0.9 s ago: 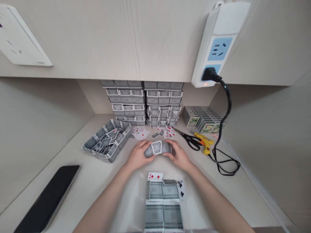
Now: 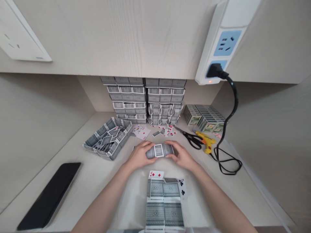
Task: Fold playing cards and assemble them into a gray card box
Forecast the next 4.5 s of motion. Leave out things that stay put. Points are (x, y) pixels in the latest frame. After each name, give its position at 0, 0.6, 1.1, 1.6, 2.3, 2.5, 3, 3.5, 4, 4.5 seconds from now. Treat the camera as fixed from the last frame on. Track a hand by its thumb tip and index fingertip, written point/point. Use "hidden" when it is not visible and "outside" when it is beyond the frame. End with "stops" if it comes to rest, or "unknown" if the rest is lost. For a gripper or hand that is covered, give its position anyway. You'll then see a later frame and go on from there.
left hand: (155, 158)/(157, 147) (158, 160)/(159, 148) (159, 161)/(160, 148) (159, 162)/(161, 145) (159, 163)/(160, 153) (159, 163)/(158, 155) (160, 162)/(157, 154) (147, 146)/(148, 139) (145, 145)/(147, 139) (144, 145)/(146, 139)

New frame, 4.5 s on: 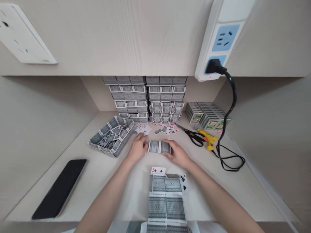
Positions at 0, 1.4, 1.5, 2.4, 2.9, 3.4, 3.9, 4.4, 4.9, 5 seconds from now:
gray folded-card strip: (160, 147) (164, 143) (166, 143) (172, 143) (171, 142) (171, 144) (169, 146) (167, 147) (165, 147) (164, 147)
gray-backed playing card: (144, 131) (144, 140) (146, 134) (154, 142) (152, 140) (154, 144) (153, 147) stops
left hand: (146, 143)/(148, 137) (145, 140)/(144, 141) (143, 139)/(143, 141) (153, 142)/(151, 137) (152, 140)/(149, 136) (154, 143)/(155, 137) (154, 146)/(156, 142) (156, 144)/(157, 143) stops
right hand: (164, 154)/(163, 142) (168, 150)/(168, 139) (169, 150)/(170, 138) (174, 141)/(175, 139) (174, 141)/(175, 138) (176, 140)/(177, 139) (174, 141)/(175, 141) (172, 142)/(173, 141) (170, 143)/(168, 141) (170, 143)/(168, 141)

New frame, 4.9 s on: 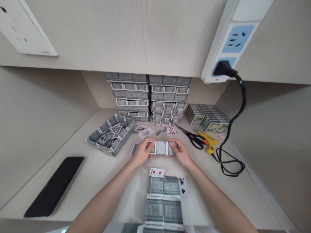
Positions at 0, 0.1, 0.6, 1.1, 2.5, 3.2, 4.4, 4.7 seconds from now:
folded gray card sleeve: (135, 150) (135, 150) (135, 150) (135, 150) (141, 153) stops
left hand: (155, 143)/(156, 143) (155, 143)/(156, 143) (156, 145)/(156, 144) (156, 145)/(156, 144) (143, 136)/(142, 143) (143, 136)/(143, 142) (144, 136)/(144, 143) (145, 138)/(144, 145)
right hand: (170, 144)/(168, 142) (170, 144)/(168, 142) (171, 144)/(168, 142) (167, 149)/(168, 141) (169, 149)/(169, 142) (169, 149)/(169, 143) (168, 151)/(167, 146) (168, 152)/(168, 146)

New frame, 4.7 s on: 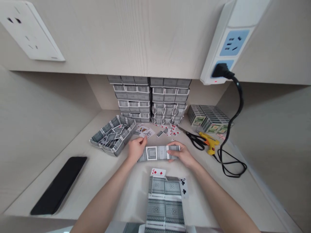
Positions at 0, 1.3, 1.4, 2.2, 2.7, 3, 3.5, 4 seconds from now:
gray folded-card strip: (163, 152) (164, 148) (165, 147) (165, 146) (166, 146) (167, 146) (166, 147) (167, 149)
folded gray card sleeve: (142, 155) (146, 146) (147, 145) (148, 144) (149, 145) (150, 145) (152, 147) (153, 148)
left hand: (147, 138)/(145, 146) (146, 137)/(146, 138) (148, 137)/(148, 139) (152, 139)/(149, 141) (151, 139)/(149, 144) (155, 143)/(150, 145) (156, 145)/(152, 147) (157, 146)/(153, 148)
right hand: (169, 152)/(169, 147) (171, 148)/(173, 143) (172, 147)/(174, 143) (171, 148)/(168, 144) (173, 148)/(171, 149) (174, 148)/(172, 150) (173, 150)/(171, 151) (172, 150)/(170, 151)

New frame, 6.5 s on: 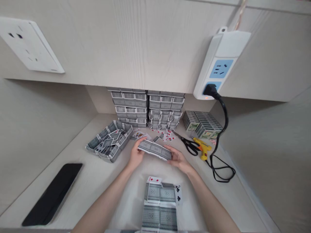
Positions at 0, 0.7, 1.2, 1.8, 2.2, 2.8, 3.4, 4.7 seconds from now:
gray folded-card strip: (155, 150) (167, 142) (169, 141) (179, 144) (175, 144) (168, 145) (165, 145) (168, 157)
gray card box panel with flaps: (160, 207) (160, 207) (157, 195) (158, 172) (158, 172) (158, 172) (155, 174) (150, 168)
left hand: (146, 149)/(147, 139) (156, 181)/(165, 158) (150, 164)/(152, 164) (141, 149)/(142, 149) (141, 149)/(143, 149) (153, 160)/(160, 161) (166, 172)/(166, 162) (167, 176)/(163, 159)
right hand: (168, 164)/(165, 147) (170, 152)/(171, 149) (173, 150)/(173, 147) (176, 152)/(174, 149) unknown

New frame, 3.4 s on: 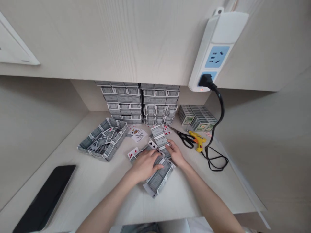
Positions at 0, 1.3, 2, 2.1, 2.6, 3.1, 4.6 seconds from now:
gray folded-card strip: (161, 140) (165, 152) (169, 149) (167, 148) stops
gray card box panel with flaps: (152, 170) (148, 164) (149, 166) (150, 165) (148, 160) stops
left hand: (163, 166)/(163, 156) (164, 170)/(160, 154) (167, 174)/(162, 155) (167, 174)/(163, 155) (163, 173)/(162, 156) (168, 171)/(163, 155) (167, 168)/(163, 156)
right hand: (166, 145)/(165, 143) (164, 151)/(164, 147) (168, 148)/(168, 138) (167, 148)/(167, 138) (168, 144)/(168, 137) (169, 144)/(169, 138) (169, 145)/(170, 143)

